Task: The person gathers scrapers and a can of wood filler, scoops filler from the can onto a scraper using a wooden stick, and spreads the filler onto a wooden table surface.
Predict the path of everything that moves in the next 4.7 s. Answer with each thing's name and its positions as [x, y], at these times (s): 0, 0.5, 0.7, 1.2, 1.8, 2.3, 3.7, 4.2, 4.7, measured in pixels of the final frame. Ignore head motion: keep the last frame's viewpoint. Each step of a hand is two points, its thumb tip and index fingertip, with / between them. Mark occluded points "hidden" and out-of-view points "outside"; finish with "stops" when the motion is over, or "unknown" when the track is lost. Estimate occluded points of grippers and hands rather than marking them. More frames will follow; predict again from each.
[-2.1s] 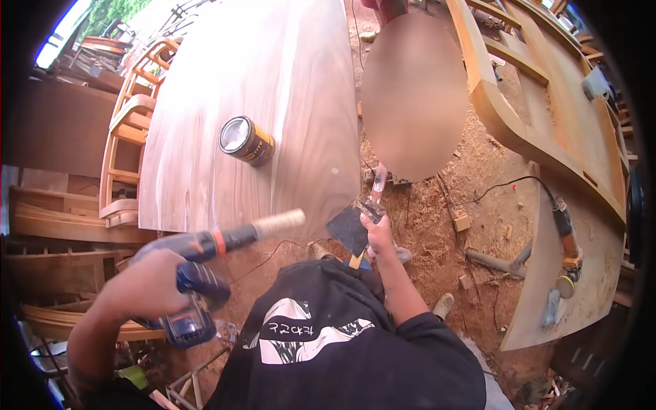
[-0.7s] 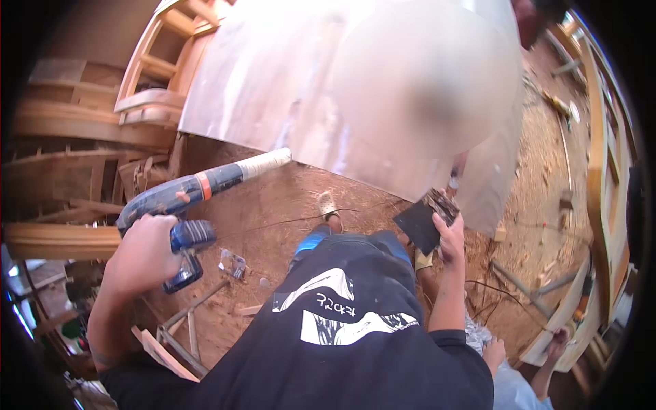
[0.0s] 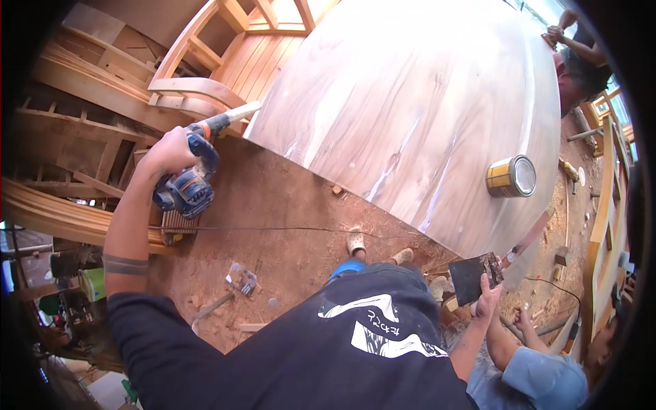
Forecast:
blue electric blower: [191, 169] [251, 68] [323, 60] [435, 78] [576, 161] [561, 153] [450, 294] [389, 346] [347, 396]
black square scraper: [475, 278] [467, 296] [469, 305] [491, 302] [502, 287] [503, 293] [468, 362] [503, 316] [526, 290]
flat wooden stick: [502, 264] [502, 277] [502, 286] [515, 285] [523, 267] [524, 275] [496, 354] [529, 297] [552, 276]
left hand: [193, 161]/[197, 149] [254, 58]/[249, 54] [318, 51]/[314, 45] [408, 66]/[394, 53] [543, 130]/[530, 105] [525, 121]/[516, 101] [420, 320]/[417, 306] [395, 366]/[379, 352] [339, 394]/[332, 385]
right hand: [484, 275]/[497, 261] [475, 296]/[491, 282] [478, 304]/[491, 291] [497, 301]/[507, 288] [509, 283]/[516, 275] [512, 286]/[516, 277] [477, 361]/[490, 353] [508, 316]/[519, 303] [535, 289]/[546, 277]

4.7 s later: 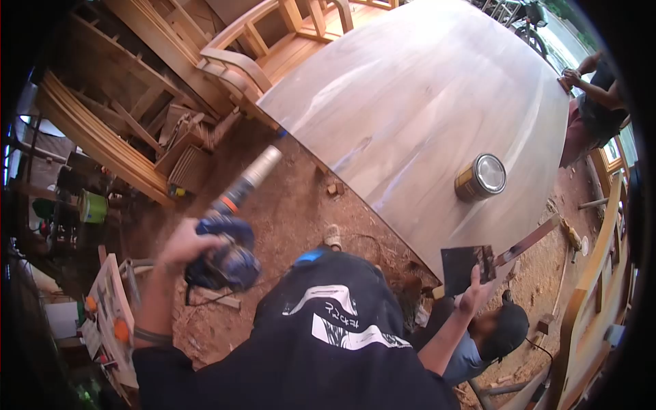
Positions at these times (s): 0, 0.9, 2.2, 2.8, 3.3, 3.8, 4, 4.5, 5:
blue electric blower: [223, 244] [259, 39] [288, 73] stops
black square scraper: [467, 269] [374, 134] [350, 73] [403, 105] [415, 85] [407, 56] [408, 109] [384, 106] [370, 106]
black square scraper: hidden hidden [376, 70] [434, 105] [450, 136] [422, 122] [419, 99] [412, 94] [391, 97]
flat wooden stick: [502, 258] [412, 114] [398, 65] [465, 108] [491, 145] [472, 120] [465, 116] [448, 111] [432, 136]
left hand: [220, 243]/[221, 236] [263, 35]/[263, 35] [344, 22]/[346, 22] [381, 98]/[377, 99] [391, 68]/[386, 75] [353, 64]/[375, 44] [347, 117]/[377, 101] [377, 87]/[375, 93] [368, 82]/[377, 93]
right hand: [478, 267]/[495, 261] [381, 122]/[413, 125] [360, 65]/[383, 76] [436, 107]/[443, 110] [465, 136]/[472, 138] [452, 118]/[449, 116] [456, 122]/[445, 112] [402, 107]/[427, 107] [419, 138]/[415, 133]

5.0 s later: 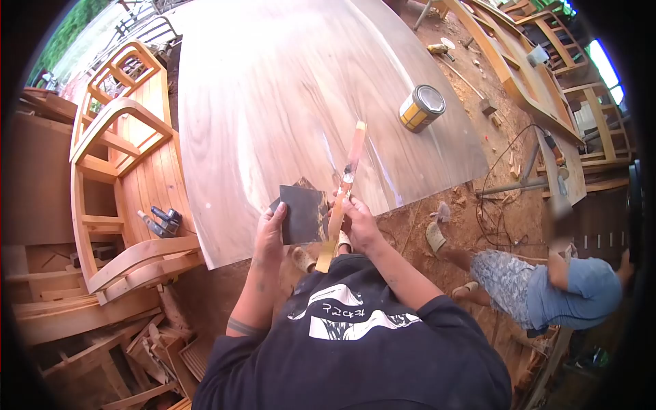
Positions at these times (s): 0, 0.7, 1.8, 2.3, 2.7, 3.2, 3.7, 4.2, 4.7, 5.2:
yellow wood filler can: [421, 109] [421, 109] [389, 118] [198, 270] [163, 245] [146, 181] [162, 187] [168, 190] [147, 192] [142, 176]
round metal can lid: [430, 99] [430, 99] [392, 114] [182, 271] [142, 246] [138, 177] [153, 182] [162, 185] [136, 190] [127, 173]
black square scraper: [303, 214] [344, 199] [451, 176] [355, 208] [314, 206] [275, 248] [220, 230] [215, 226] [232, 235] [276, 286]
black square scraper: [305, 195] [329, 205] [438, 175] [343, 203] [304, 203] [279, 234] [247, 226] [218, 218] [232, 223] [281, 269]
flat wooden stick: [345, 187] [357, 166] [473, 157] [382, 183] [338, 182] [317, 238] [268, 227] [263, 222] [268, 227] [312, 292]
left hand: [285, 203]/[293, 200] [320, 191]/[326, 194] [400, 137]/[382, 96] [196, 285]/[167, 250] [157, 257]/[129, 227] [142, 184]/[131, 165] [157, 186]/[147, 172] [167, 190]/[160, 173] [142, 193]/[130, 178] [133, 176]/[121, 160]
right hand: [344, 198]/[333, 194] [348, 196]/[342, 194] [463, 173]/[464, 175] [357, 207]/[359, 199] [318, 202]/[320, 197] [274, 244]/[291, 239] [223, 227]/[239, 221] [219, 223]/[237, 219] [231, 233]/[241, 228] [277, 294]/[290, 290]

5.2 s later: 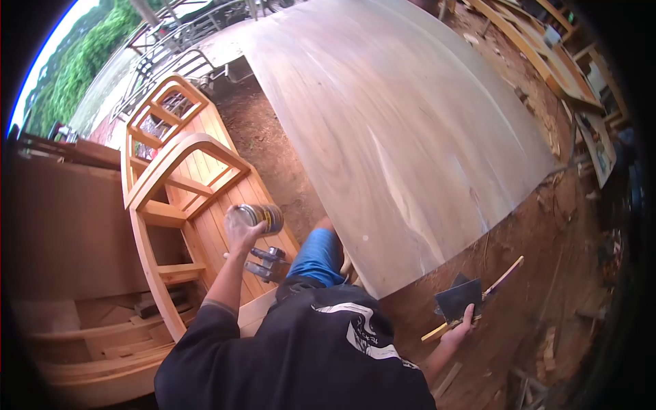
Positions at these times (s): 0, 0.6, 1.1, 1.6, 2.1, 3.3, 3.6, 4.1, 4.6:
yellow wood filler can: [258, 220] [353, 130] [378, 109] [371, 106] stops
round metal can lid: [243, 219] [349, 116] [377, 98] stops
black square scraper: [459, 300] [465, 283] [404, 198] [395, 185] stops
black square scraper: [460, 285] [471, 261] [400, 172] stops
flat wooden stick: [483, 296] [488, 296] [430, 206] [431, 197] stops
left hand: [262, 223]/[235, 205] [344, 118]/[365, 83] [370, 110]/[392, 76] [268, 178]/[275, 175] [292, 198]/[298, 195] [260, 117]/[270, 121] [265, 115]/[275, 120] [290, 133]/[289, 139] [310, 173]/[310, 175]
right hand: [474, 304]/[472, 300] [478, 288]/[478, 281] [413, 192]/[411, 196] [316, 188]/[326, 196] [301, 181]/[299, 185] [298, 184]/[317, 187] [297, 195]/[318, 200] [281, 233]/[303, 241] [290, 250]/[302, 255]

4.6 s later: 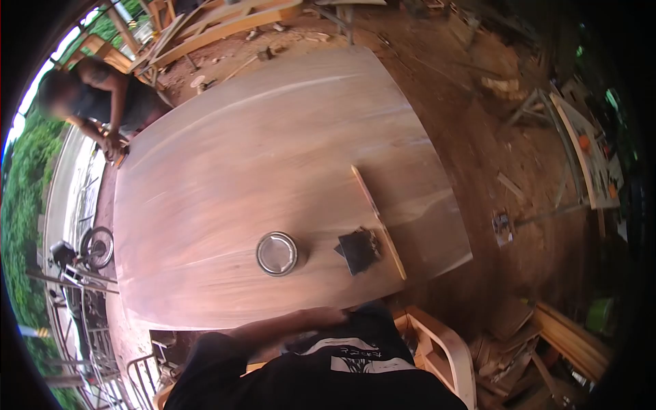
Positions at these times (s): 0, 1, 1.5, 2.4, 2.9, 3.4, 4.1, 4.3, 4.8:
round metal can lid: [276, 253] [276, 253] [276, 253] [282, 251] [268, 257] [244, 294] [249, 301] stops
black square scraper: [359, 251] [359, 251] [364, 260] [371, 282] [383, 273] [373, 261] [425, 302] [432, 311] [390, 258]
flat wooden stick: [380, 219] [380, 219] [380, 219] [380, 219] [380, 219] [380, 219] [384, 221] [396, 203] [199, 279]
left hand: [340, 330]/[340, 330] [330, 283]/[330, 268] [365, 264]/[351, 237] [298, 267]/[277, 235] [283, 264]/[266, 239] [252, 301]/[232, 296] [392, 219]/[384, 220] [402, 212]/[400, 216] [182, 281]/[211, 262]
right hand: [401, 354]/[405, 343] [384, 364]/[383, 359] [413, 307]/[416, 305] [380, 276]/[381, 278] [392, 270]/[393, 277] [381, 267]/[379, 257] [431, 311]/[439, 302] [440, 319]/[446, 310] [396, 269]/[398, 253]

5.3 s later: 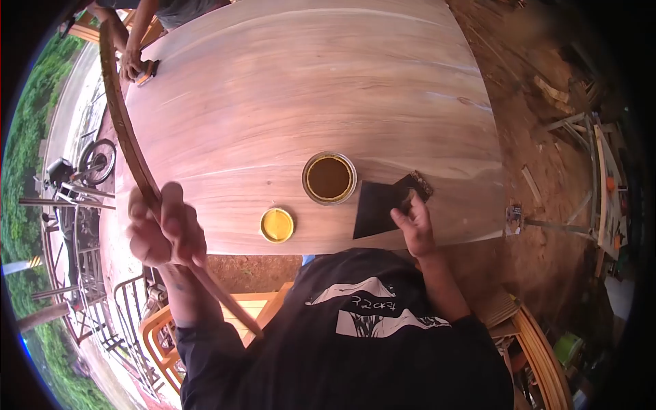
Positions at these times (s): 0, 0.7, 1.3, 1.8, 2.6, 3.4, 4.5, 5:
black square scraper: [380, 209] [338, 226] [349, 222] [342, 224] [385, 185] [385, 176] [391, 204] [394, 209]
flat wooden stick: [159, 210] [260, 176] [281, 158] [241, 176] [274, 222] [285, 207] [304, 226] [295, 236]
left hand: [140, 229]/[138, 173] [296, 188]/[295, 187] [306, 165]/[305, 166] [264, 171]/[257, 174] [267, 248]/[261, 227] [264, 233]/[272, 204] [259, 258]/[281, 220] [243, 272]/[262, 245]
right hand: [395, 208]/[395, 192] [356, 228]/[350, 219] [360, 222]/[354, 219] [358, 224]/[352, 206] [400, 182]/[396, 162] [408, 167]/[400, 138] [413, 192]/[390, 173] [415, 199]/[391, 178]

